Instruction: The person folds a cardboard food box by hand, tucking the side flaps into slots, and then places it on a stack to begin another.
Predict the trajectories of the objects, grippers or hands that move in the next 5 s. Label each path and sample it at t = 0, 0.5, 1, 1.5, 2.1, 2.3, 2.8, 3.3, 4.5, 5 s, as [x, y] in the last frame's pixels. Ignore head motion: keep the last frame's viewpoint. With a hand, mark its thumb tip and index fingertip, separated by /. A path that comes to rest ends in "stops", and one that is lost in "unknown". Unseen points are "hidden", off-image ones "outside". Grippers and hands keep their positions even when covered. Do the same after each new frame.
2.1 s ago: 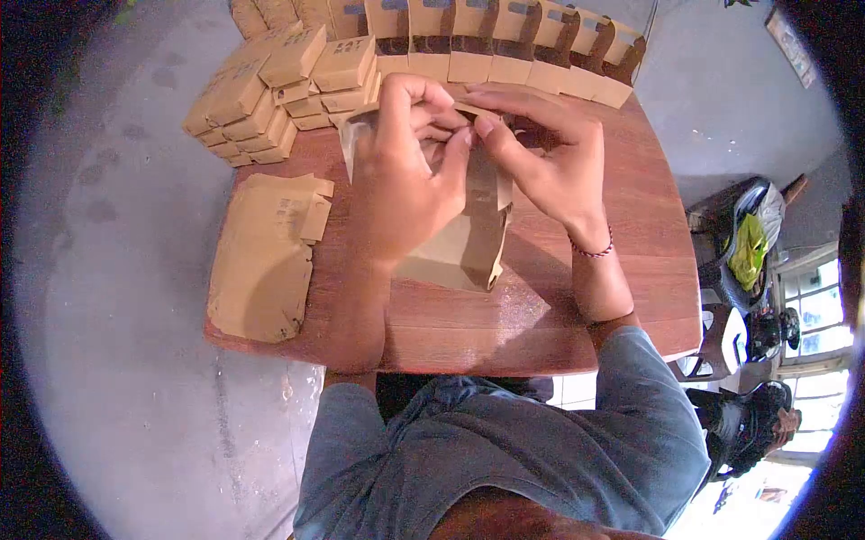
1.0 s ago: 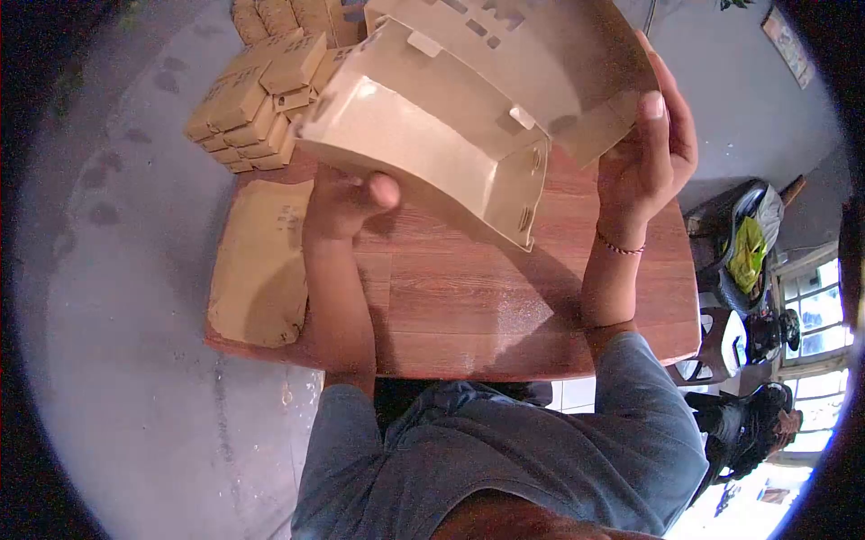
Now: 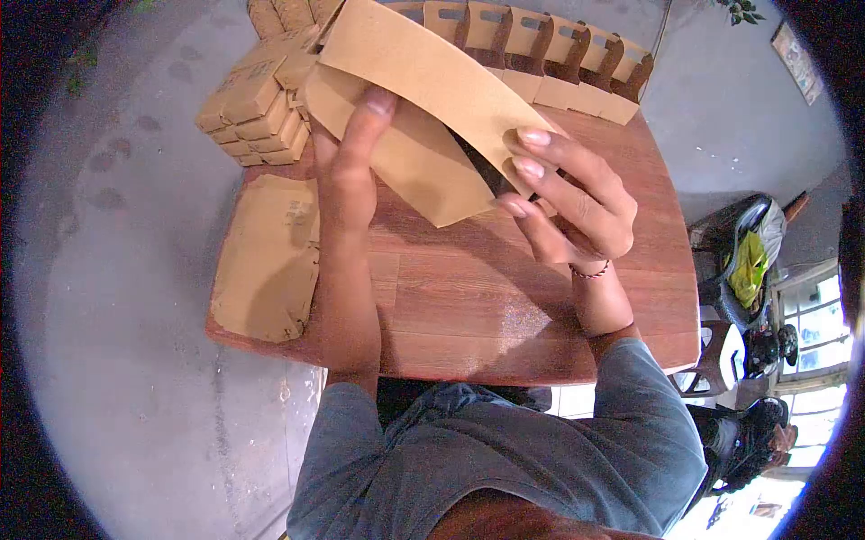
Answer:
folded cardboard food box: [426, 119] [396, 118] [396, 78] [459, 101] [445, 88] [438, 86] [376, 47] [369, 49] [350, 52] [349, 52]
left hand: [372, 95]/[361, 70] [301, 111]/[326, 81] [395, 96]/[381, 62] [428, 85]/[429, 67] [401, 71]/[377, 53] [484, 188]/[443, 110] [503, 353]/[525, 259] [507, 322]/[513, 223] stops
right hand: [502, 195]/[513, 160] [461, 209]/[468, 180] [450, 202]/[436, 180] [523, 109]/[554, 63] [490, 96]/[476, 82] [468, 98]/[462, 100] [387, 38]/[390, 57] [358, 64]/[390, 42] [358, 66]/[373, 55] [361, 69]/[373, 56]

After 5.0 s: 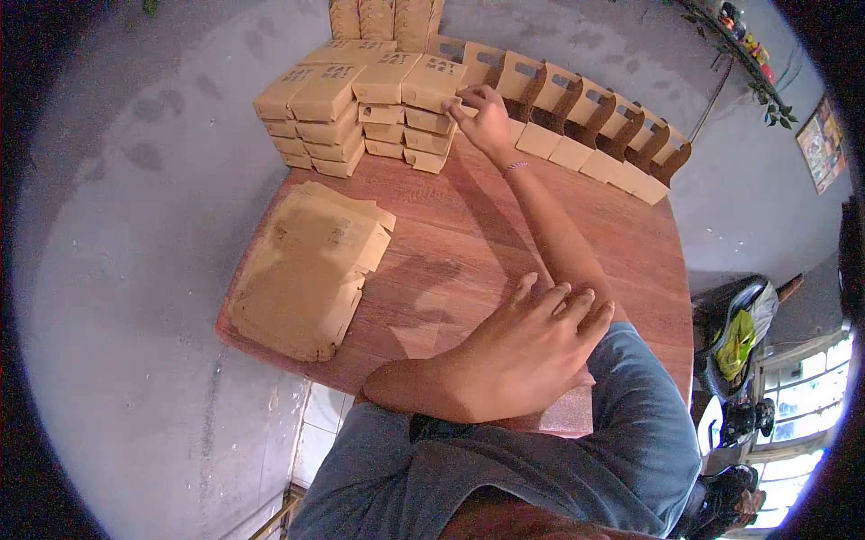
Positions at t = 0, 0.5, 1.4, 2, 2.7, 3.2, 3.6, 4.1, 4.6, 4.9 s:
flat cardboard box blank: [309, 270] [309, 270] [309, 270] [309, 270] [309, 270] [309, 270] [321, 272] [282, 194] [393, 240] [351, 234]
left hand: [588, 379]/[603, 302] [585, 381]/[597, 303] [332, 347]/[323, 296] [309, 363]/[308, 322] [330, 359]/[330, 343] [328, 356]/[332, 337] [331, 351]/[331, 342] [221, 192]/[212, 181] [388, 254]/[405, 243] [453, 332]/[461, 321]
right hand: [448, 106]/[461, 96] [489, 139]/[499, 124] [499, 230]/[506, 213] unknown

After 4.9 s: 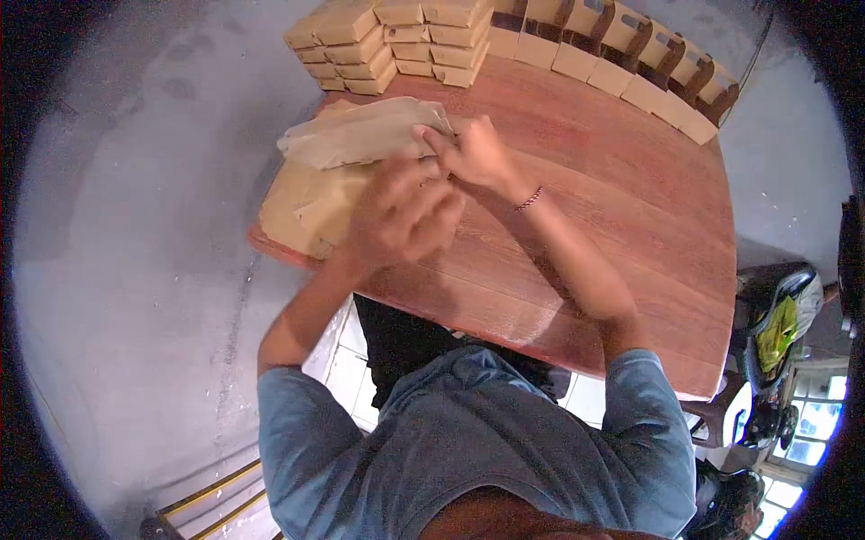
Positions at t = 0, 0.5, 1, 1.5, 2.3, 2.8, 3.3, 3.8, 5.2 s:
flat cardboard box blank: [368, 132] [521, 61] [541, 220] [539, 220] [539, 220] [539, 220] hidden hidden hidden
flat cardboard box blank: [318, 202] [355, 179] [365, 186] [365, 186] [430, 174] [585, 145] [539, 212] stops
left hand: [442, 206]/[447, 191] [409, 229]/[388, 183] [324, 205]/[297, 201] [327, 210]/[297, 206] [411, 155]/[400, 127] [493, 199]/[498, 129] [346, 252]/[322, 198] [344, 259]/[323, 199] [330, 265]/[326, 203]
right hand: [421, 136]/[430, 128] [594, 62]/[598, 60] [570, 298]/[571, 248] [574, 320]/[557, 241] [497, 300]/[516, 201] [692, 172]/[700, 155] [539, 294]/[523, 270] [531, 289]/[525, 261] [513, 277]/[515, 252]

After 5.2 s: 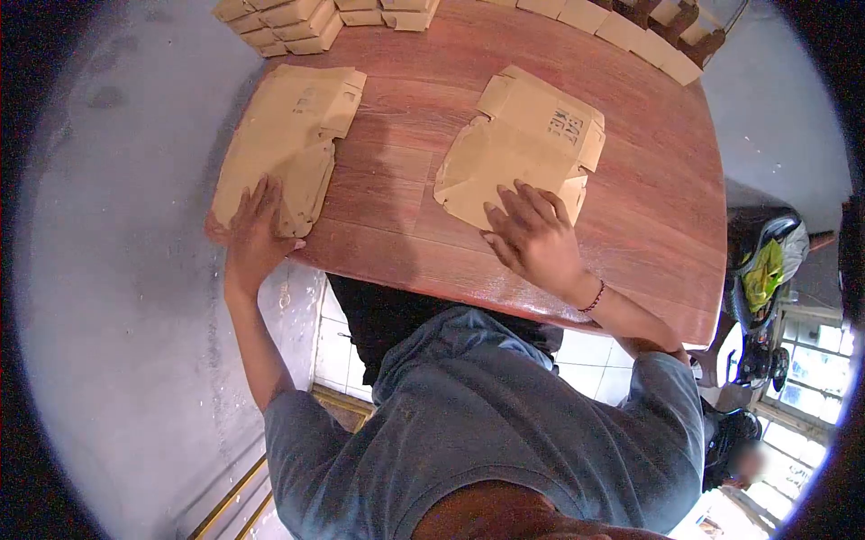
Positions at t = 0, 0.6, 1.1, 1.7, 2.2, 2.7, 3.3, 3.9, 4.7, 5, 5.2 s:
flat cardboard box blank: [524, 155] [507, 151] [507, 151] hidden hidden hidden hidden hidden hidden hidden hidden
flat cardboard box blank: [288, 148] [288, 148] [260, 101] [522, 162] [518, 157] stops
flat cardboard box blank: hidden hidden [279, 155] [279, 155] [279, 155] [279, 155] [278, 152] [270, 52] [535, 188] [530, 137] [553, 47]
left hand: [292, 248]/[275, 181] [294, 225]/[281, 196] [185, 161]/[186, 154] [521, 273]/[517, 254] [354, 201]/[339, 178] [289, 224]/[273, 194] [281, 215]/[275, 203] [238, 123]/[232, 114] [544, 287]/[526, 261] outside [638, 119]/outside
right hand: [494, 236]/[494, 208] [487, 244]/[478, 220] [491, 239]/[486, 185] [560, 229]/[526, 194] [547, 245]/[529, 195] [540, 258]/[527, 195] [537, 245]/[526, 194] [539, 229]/[530, 186] [587, 208]/[585, 175] [620, 178]/[612, 140] [651, 61]/[645, 52]

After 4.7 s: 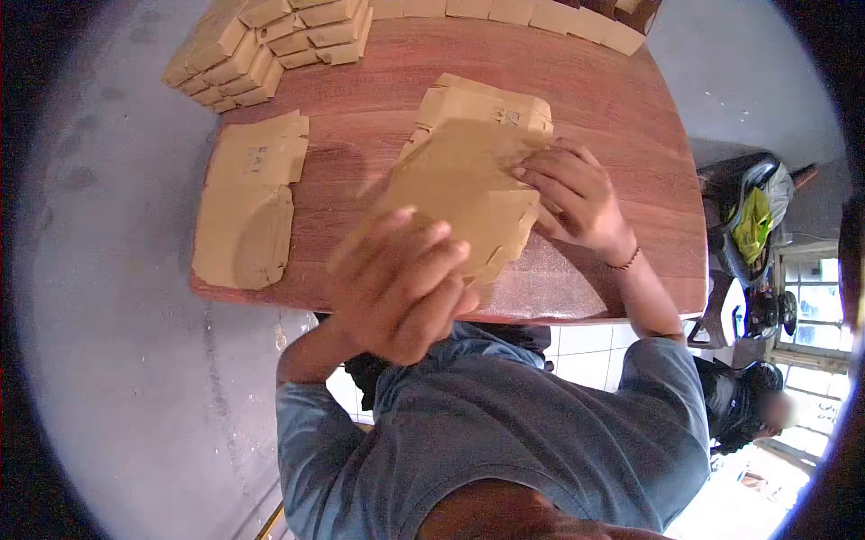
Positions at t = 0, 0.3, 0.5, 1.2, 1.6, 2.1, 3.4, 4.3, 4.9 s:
flat cardboard box blank: [453, 202] [427, 157] [447, 57] outside [502, 52] [474, 65] [479, 107] [430, 62] [428, 23]
left hand: [479, 297]/[453, 276] [295, 49]/outside [446, 127]/outside [467, 24]/[469, 15] [480, 63]/[462, 46] [479, 84]/[461, 50] [491, 90]/[474, 92] [454, 90]/[457, 77] [465, 89]/[450, 85]
right hand: [532, 204]/[520, 173] [533, 172]/[514, 136] [544, 41]/[541, 33] [552, 53]/outside [559, 34]/outside [513, 71]/outside [537, 94]/[523, 53] [504, 122]/[493, 91] [524, 126]/[520, 92]

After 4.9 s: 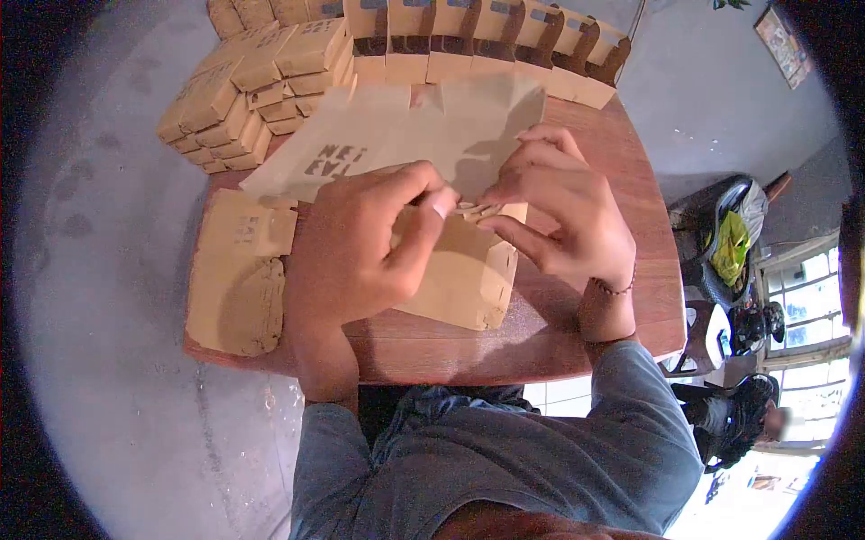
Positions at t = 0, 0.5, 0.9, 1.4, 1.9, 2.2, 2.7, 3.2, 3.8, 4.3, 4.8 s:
flat cardboard box blank: [412, 142] [396, 154] [425, 176] [434, 201] [433, 114] [424, 92] [468, 152] [486, 193] [477, 208] [486, 176] [476, 185]
left hand: [445, 205]/[432, 199] [439, 239]/[439, 231] [434, 262]/[437, 252] [430, 275]/[433, 265] [413, 145]/[333, 96] [462, 135]/[408, 77] [416, 121]/[420, 89] [435, 174]/[443, 168] [422, 203]/[449, 192] [443, 189]/[464, 162] [446, 162]/[431, 141]
right hand: [497, 230]/[494, 202] [492, 256]/[492, 236] [487, 269]/[494, 254] [478, 274]/[480, 259] [509, 164]/[523, 158] [488, 185]/[502, 177] [476, 190]/[487, 194] [484, 182]/[476, 166] [478, 177]/[458, 168] [487, 152]/[481, 140] [479, 176]/[481, 161]

